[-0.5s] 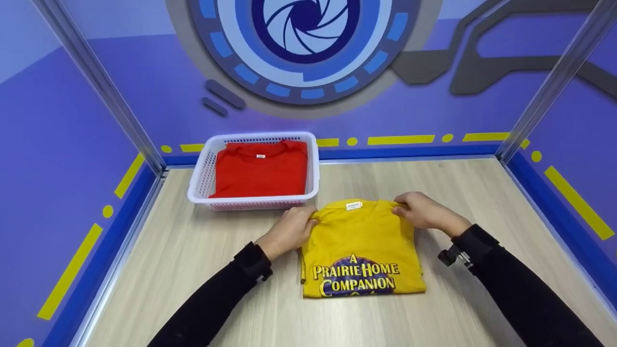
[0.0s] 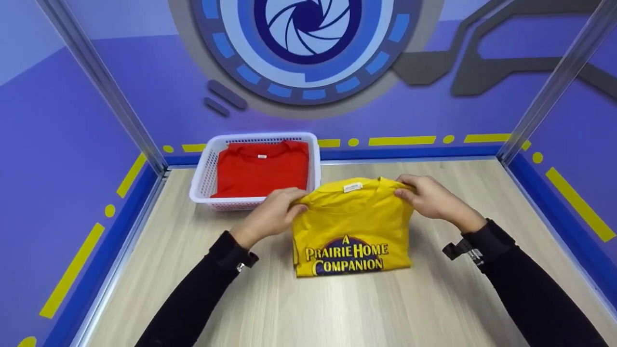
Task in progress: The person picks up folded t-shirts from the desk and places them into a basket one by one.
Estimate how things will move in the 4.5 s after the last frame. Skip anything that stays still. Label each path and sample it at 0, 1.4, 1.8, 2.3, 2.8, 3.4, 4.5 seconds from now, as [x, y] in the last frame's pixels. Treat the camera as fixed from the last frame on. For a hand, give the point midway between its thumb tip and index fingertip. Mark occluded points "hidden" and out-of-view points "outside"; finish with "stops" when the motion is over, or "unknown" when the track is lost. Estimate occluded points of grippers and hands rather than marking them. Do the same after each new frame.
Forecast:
yellow printed folded t-shirt: [352, 228] [270, 189] [255, 177] [254, 174] [257, 175] [260, 170] [262, 170]
left hand: [315, 206] [230, 162] [216, 147] [220, 145] [226, 157] [227, 150] [244, 168]
right hand: [396, 195] [326, 164] [307, 150] [305, 149] [302, 161] [303, 155] [291, 173]

